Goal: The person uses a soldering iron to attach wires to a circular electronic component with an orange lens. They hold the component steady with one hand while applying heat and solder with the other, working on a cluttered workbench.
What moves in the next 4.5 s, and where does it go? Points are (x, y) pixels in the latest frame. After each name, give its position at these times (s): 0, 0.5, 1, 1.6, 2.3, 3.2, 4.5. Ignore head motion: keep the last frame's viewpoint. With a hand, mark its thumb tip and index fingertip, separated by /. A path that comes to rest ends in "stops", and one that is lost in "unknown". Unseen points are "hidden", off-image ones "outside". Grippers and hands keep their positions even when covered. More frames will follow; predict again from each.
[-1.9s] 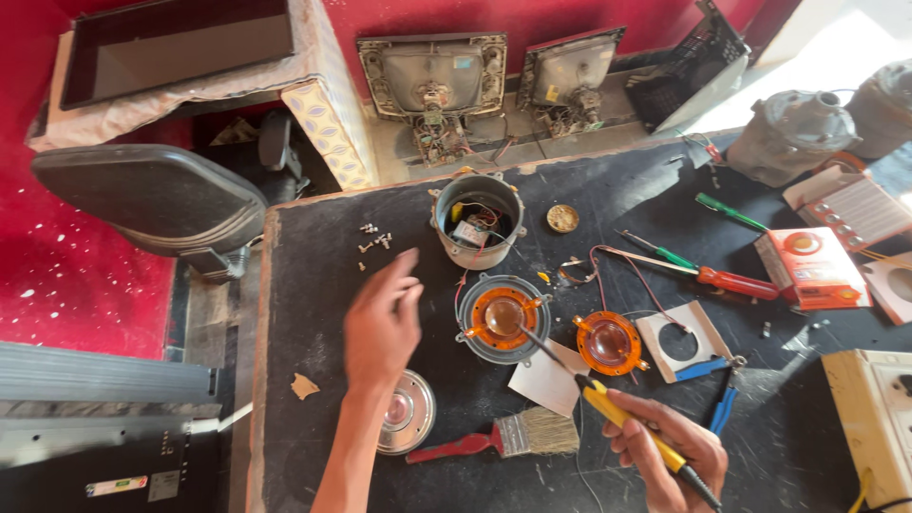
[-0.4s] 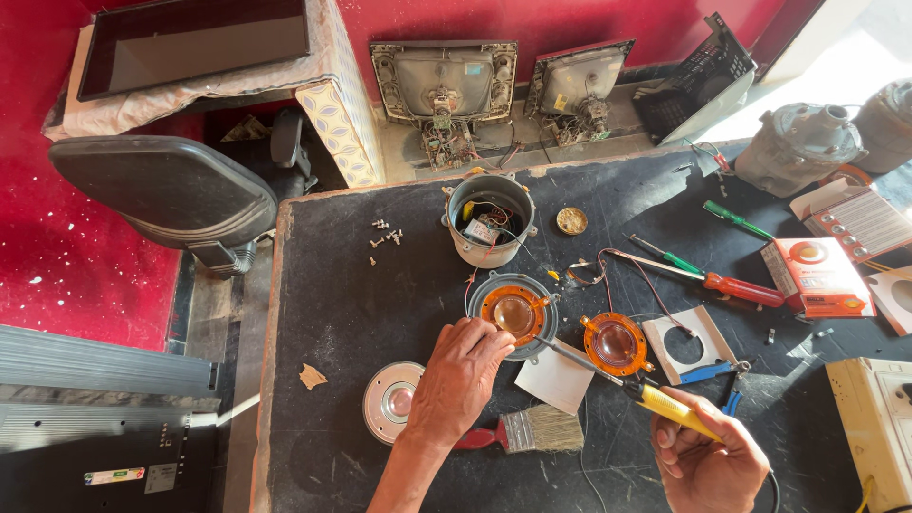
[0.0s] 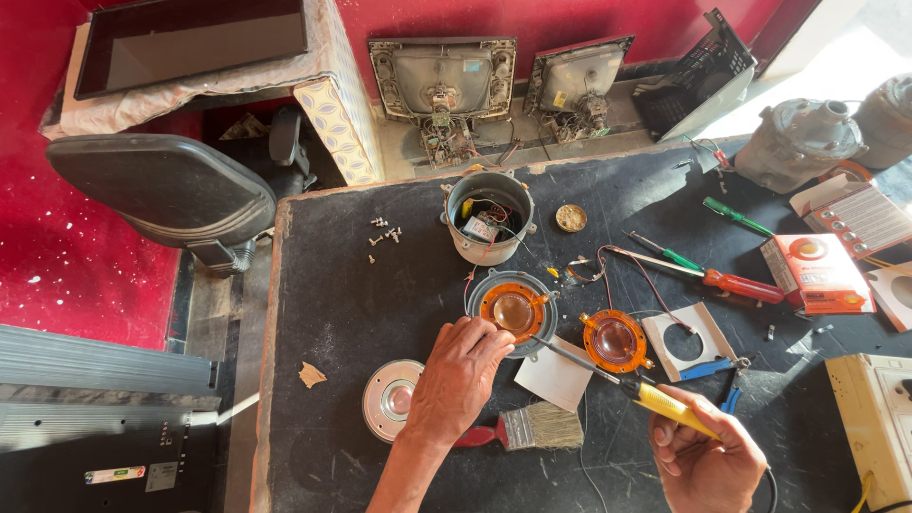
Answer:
yellow-handled soldering iron: (658, 400) (659, 400) (658, 399) (681, 400) (703, 406) (641, 395) (586, 386)
left hand: (511, 353)/(511, 335) (512, 354)/(512, 336) (509, 350)/(508, 335) (412, 314)/(403, 292) (560, 267)/(559, 260) (546, 280)/(552, 274) (544, 281)/(552, 276)
right hand: (711, 407)/(664, 391) (712, 407)/(665, 391) (711, 407)/(663, 392) (742, 415)/(691, 392) (764, 426)/(716, 401) (676, 409)/(658, 386) (589, 414)/(582, 381)

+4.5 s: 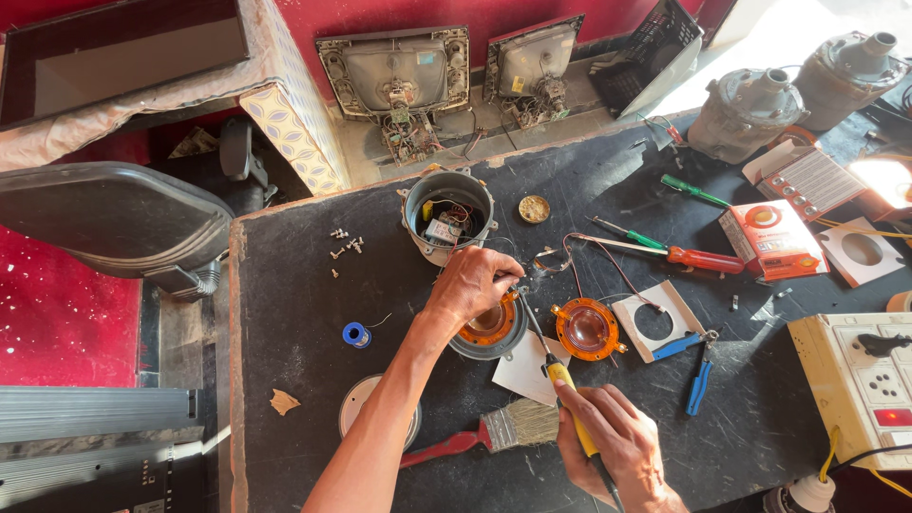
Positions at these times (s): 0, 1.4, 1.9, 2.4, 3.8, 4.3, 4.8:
yellow-handled soldering iron: (563, 382) (549, 379) (544, 378) (544, 379) (538, 381) stops
right hand: (569, 410)/(558, 378) (553, 416)/(544, 377) (547, 421)/(538, 378) (546, 424)/(539, 378) (549, 443)/(533, 380) (544, 440)/(531, 382) (537, 430)/(525, 385)

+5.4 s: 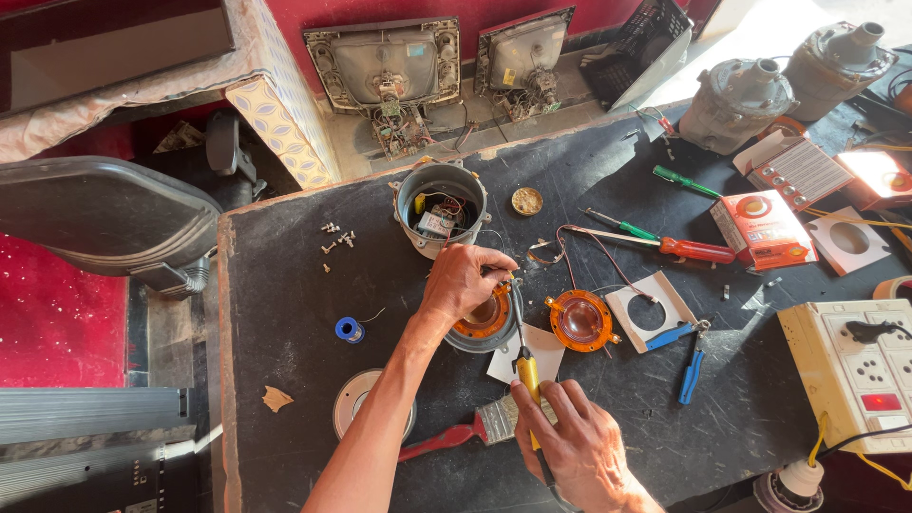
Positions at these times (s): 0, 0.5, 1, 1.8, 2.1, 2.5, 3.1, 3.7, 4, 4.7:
right hand: (532, 435)/(518, 378) (526, 417)/(520, 374) (522, 417)/(515, 374) (522, 425)/(511, 380) (519, 426)/(508, 382) (521, 426)/(510, 383) (518, 425)/(509, 385) (524, 429)/(514, 380) (521, 425)/(512, 382) (530, 443)/(517, 386)

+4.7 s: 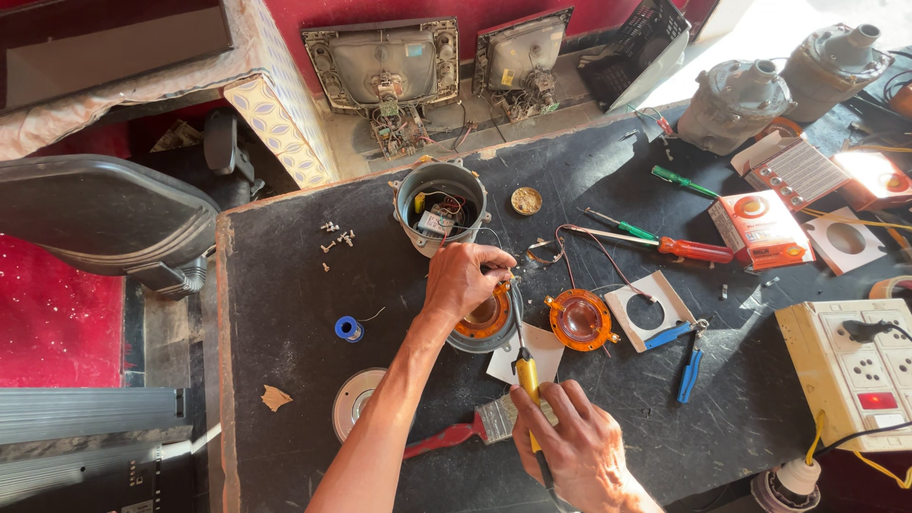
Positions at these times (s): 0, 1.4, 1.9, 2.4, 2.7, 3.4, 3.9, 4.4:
yellow-handled soldering iron: (527, 376) (543, 370) (584, 351) (664, 248) (647, 214) stops
left hand: (511, 272)/(513, 261) (511, 272)/(513, 263) (512, 272)/(514, 261) (510, 273)/(512, 262) (511, 269)/(513, 260) (510, 267)/(515, 260) (506, 267)/(512, 234) (471, 348)/(416, 329)
right hand: (529, 442)/(517, 384) (545, 417)/(532, 374) (585, 381)/(580, 356) (664, 290)/(656, 255) (667, 256)/(642, 228) (675, 251)/(629, 213) (633, 253)/(621, 221) (519, 281)/(511, 270)

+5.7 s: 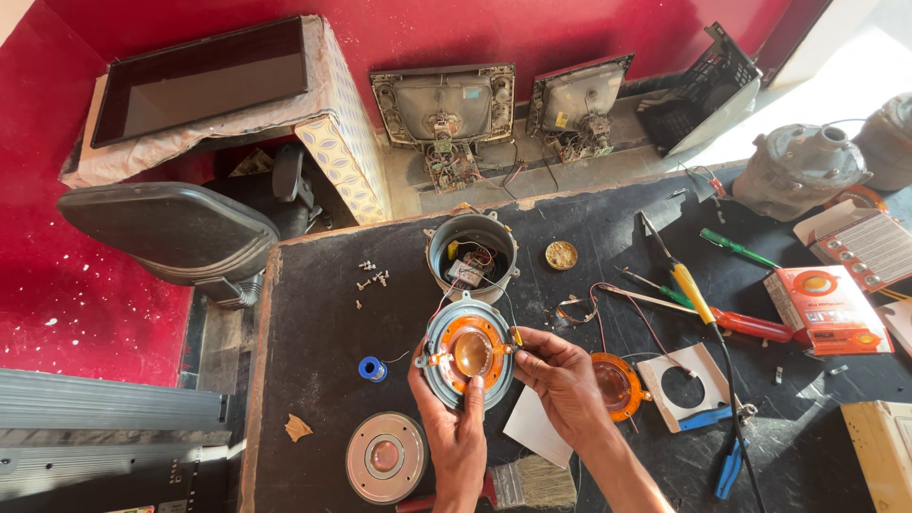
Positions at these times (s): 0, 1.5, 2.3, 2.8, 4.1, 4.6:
round grey plate with orange diaphragm: (470, 355) (464, 355) (464, 360) (462, 360) (474, 359) (516, 362)
left hand: (475, 378)/(431, 342) (470, 375)/(428, 344) (471, 377)/(431, 351) (471, 377)/(432, 352) (479, 375)/(441, 354) (495, 382)/(493, 365)
right hand: (521, 354)/(515, 333) (513, 344)/(509, 343) (521, 353)/(504, 343) (510, 358)/(507, 347) (515, 356)/(561, 319) (566, 353)/(547, 349)

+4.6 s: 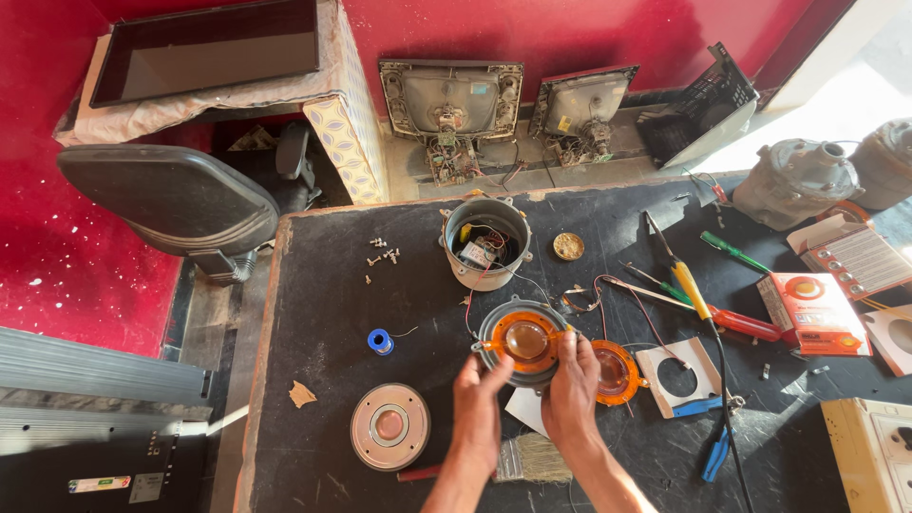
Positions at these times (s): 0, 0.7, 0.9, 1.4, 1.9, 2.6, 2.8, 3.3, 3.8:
left hand: (505, 358)/(501, 343) (475, 341)/(476, 337) (481, 342)/(476, 341) (486, 349)/(481, 340) (484, 349)/(484, 344) (477, 349)/(474, 348) (475, 350)/(474, 352) (473, 358)/(479, 347) (483, 354)/(478, 349)

